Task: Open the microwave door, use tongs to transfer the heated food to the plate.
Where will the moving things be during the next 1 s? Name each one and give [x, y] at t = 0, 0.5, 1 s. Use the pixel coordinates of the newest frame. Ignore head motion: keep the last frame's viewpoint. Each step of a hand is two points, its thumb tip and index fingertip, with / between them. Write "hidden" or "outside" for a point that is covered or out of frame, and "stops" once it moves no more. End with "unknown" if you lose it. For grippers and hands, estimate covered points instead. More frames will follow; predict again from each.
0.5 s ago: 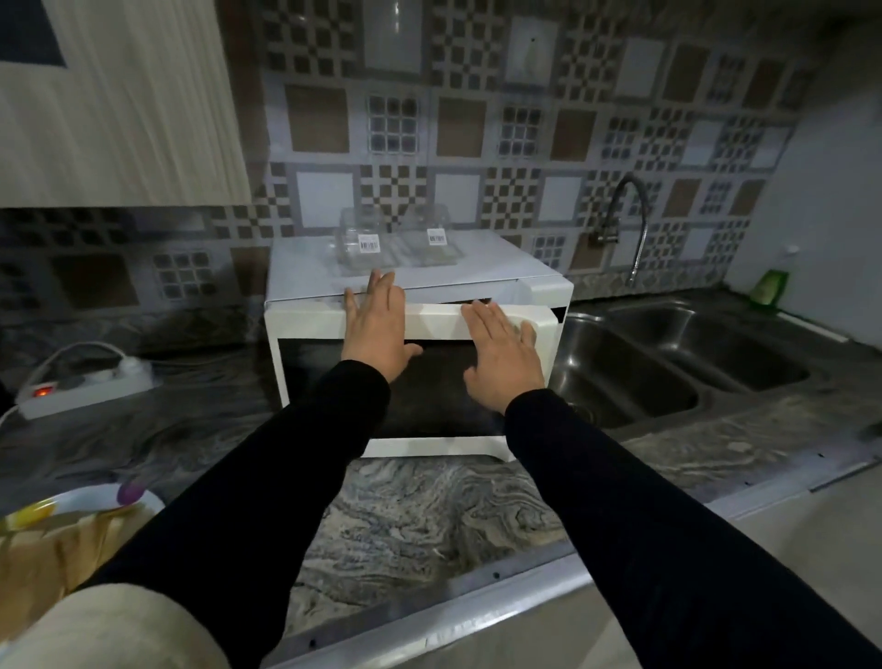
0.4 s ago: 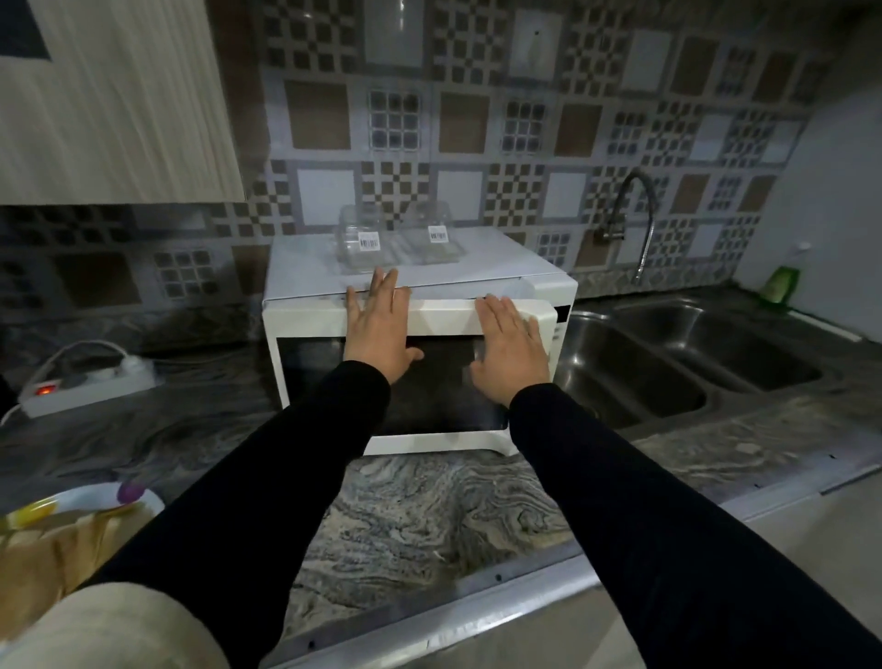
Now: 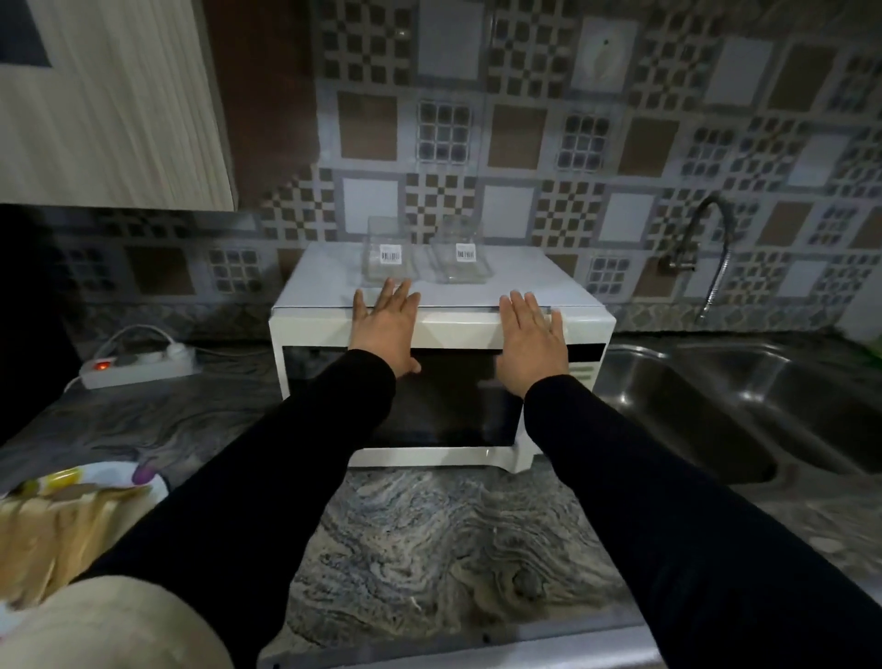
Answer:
right hand: [504, 351]/[509, 289] [500, 342]/[495, 293] [506, 327]/[498, 297]

